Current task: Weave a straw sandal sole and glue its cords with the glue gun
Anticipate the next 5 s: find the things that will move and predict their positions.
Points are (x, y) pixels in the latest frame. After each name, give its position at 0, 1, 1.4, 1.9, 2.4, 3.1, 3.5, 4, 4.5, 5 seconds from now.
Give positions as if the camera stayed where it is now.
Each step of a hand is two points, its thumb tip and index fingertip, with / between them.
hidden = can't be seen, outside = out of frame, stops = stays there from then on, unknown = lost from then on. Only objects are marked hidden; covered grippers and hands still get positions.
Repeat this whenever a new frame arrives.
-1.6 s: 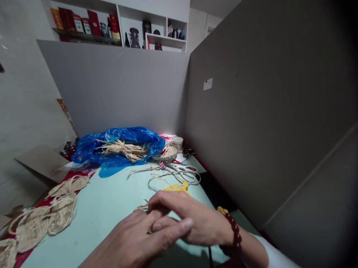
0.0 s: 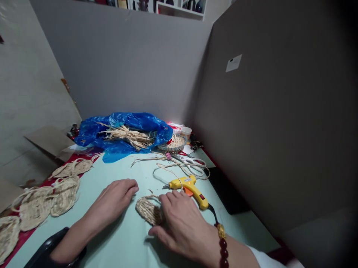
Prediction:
woven straw sandal sole with trailing cord: (152, 211) (150, 186) (151, 187) (150, 187) (154, 185) (155, 184) (155, 186) (157, 198) (158, 203) (155, 204)
left hand: (139, 186)/(139, 195) (138, 179)/(138, 180) (137, 182)/(141, 178) (142, 178)/(144, 178) (119, 170)/(117, 168) (132, 172)/(138, 177) (145, 176)/(146, 182) (154, 184)/(152, 190) (155, 187)/(157, 191) (154, 185)/(155, 192)
right hand: (151, 231)/(162, 212) (163, 191)/(156, 178) (161, 193)/(157, 180) (153, 198)/(155, 177) (162, 194)/(158, 179) (164, 192)/(159, 178) (160, 193)/(159, 178) (167, 188)/(161, 181) (165, 187)/(160, 190) (167, 190)/(157, 192)

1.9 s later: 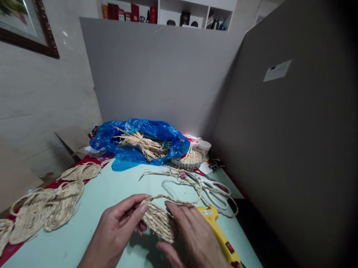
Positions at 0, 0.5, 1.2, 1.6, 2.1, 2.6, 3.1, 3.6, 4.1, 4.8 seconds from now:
woven straw sandal sole with trailing cord: (159, 221) (164, 216) (166, 216) (166, 219) (167, 241) (167, 249) (163, 251) (156, 250) (159, 239) (162, 236)
left hand: (149, 203)/(152, 201) (124, 186)/(122, 182) (139, 192)/(144, 198) (154, 202)/(154, 209) (163, 216)/(160, 222) (165, 220)/(166, 224) (164, 216)/(163, 225) (160, 215)/(161, 221) (162, 214)/(161, 228) (159, 208)/(152, 226)
right hand: (162, 241)/(167, 206) (173, 231)/(169, 209) (176, 230)/(172, 207) (171, 232)/(172, 208) (183, 227)/(175, 215) (179, 224)/(172, 227) (184, 236)/(168, 230) (173, 235)/(162, 232) (170, 238)/(158, 222) (173, 235)/(161, 227)

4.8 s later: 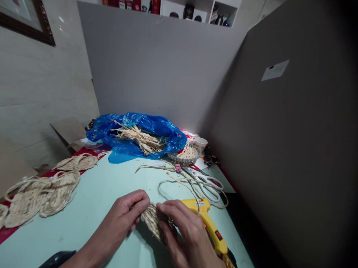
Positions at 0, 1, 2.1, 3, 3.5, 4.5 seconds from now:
woven straw sandal sole with trailing cord: (156, 222) (154, 224) (155, 213) (155, 221) (157, 228) (146, 215)
left hand: (153, 197)/(146, 214) (154, 205)/(149, 223) (148, 192)/(158, 209) (152, 203)/(151, 215) (152, 205)/(152, 207) (150, 192)/(147, 193)
right hand: (166, 221)/(154, 213) (164, 223)/(154, 213) (167, 217)/(155, 209) (168, 218)/(157, 207) (178, 224)/(165, 221) (206, 176)/(199, 164)

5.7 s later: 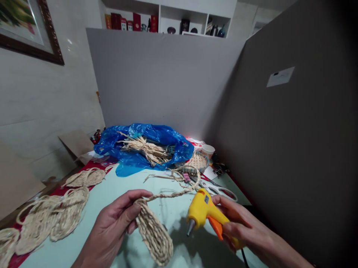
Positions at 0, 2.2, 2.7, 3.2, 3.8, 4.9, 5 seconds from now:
woven straw sandal sole with trailing cord: (154, 233) hidden (170, 250) (170, 246) (168, 248) (166, 245) (165, 245)
yellow hot glue gun: (209, 211) hidden hidden (213, 219) stops

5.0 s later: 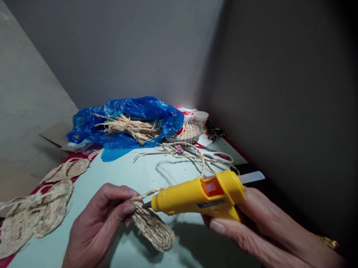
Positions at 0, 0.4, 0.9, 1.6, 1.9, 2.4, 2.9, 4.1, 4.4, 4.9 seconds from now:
woven straw sandal sole with trailing cord: (152, 226) (152, 224) (149, 222) (148, 222) (148, 222) (146, 218) (145, 218) (140, 202) (148, 222) (147, 221)
yellow hot glue gun: (204, 197) (203, 195) (203, 195) (204, 197) (204, 197) (205, 198) (205, 198) (199, 210) (204, 209) (213, 206)
left hand: (134, 198)/(131, 199) (131, 197)/(129, 198) (129, 197)/(126, 197) (129, 196)/(125, 196) (131, 197)/(124, 194) (129, 194)/(122, 193) (126, 194)/(122, 194) (127, 184)/(131, 181) (137, 193)/(140, 190) (139, 193)/(138, 191)
right hand: (215, 223)/(222, 228) (214, 223)/(213, 219) (212, 218)/(214, 221) (216, 225)/(217, 225) (217, 224)/(219, 225) (218, 221)/(218, 221) (217, 217)/(215, 218) (204, 194)/(206, 198) (163, 201)/(154, 197) (163, 219)/(156, 208)

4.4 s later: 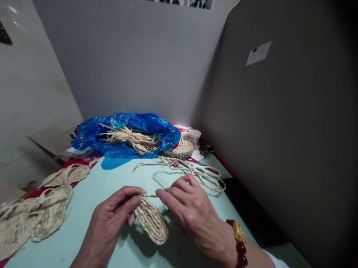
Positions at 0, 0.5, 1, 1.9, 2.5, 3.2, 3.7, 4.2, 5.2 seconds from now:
woven straw sandal sole with trailing cord: (150, 220) (149, 220) (148, 215) (148, 221) (154, 203) (149, 217) (148, 219) (151, 207) (154, 202)
left hand: (142, 195)/(143, 194) (142, 196)/(140, 196) (142, 198)/(139, 197) (146, 203)/(142, 212) (131, 186)/(126, 192) (152, 206)/(151, 209) (150, 203)/(147, 215) (126, 183)/(135, 181) (141, 188)/(142, 201)
right hand: (164, 201)/(156, 198) (163, 217)/(156, 210) (153, 234)/(151, 207) (155, 237)/(152, 217) (162, 220)/(159, 206) (158, 233)/(155, 215) (155, 229)/(152, 208) (160, 219)/(156, 200) (161, 216)/(157, 198)

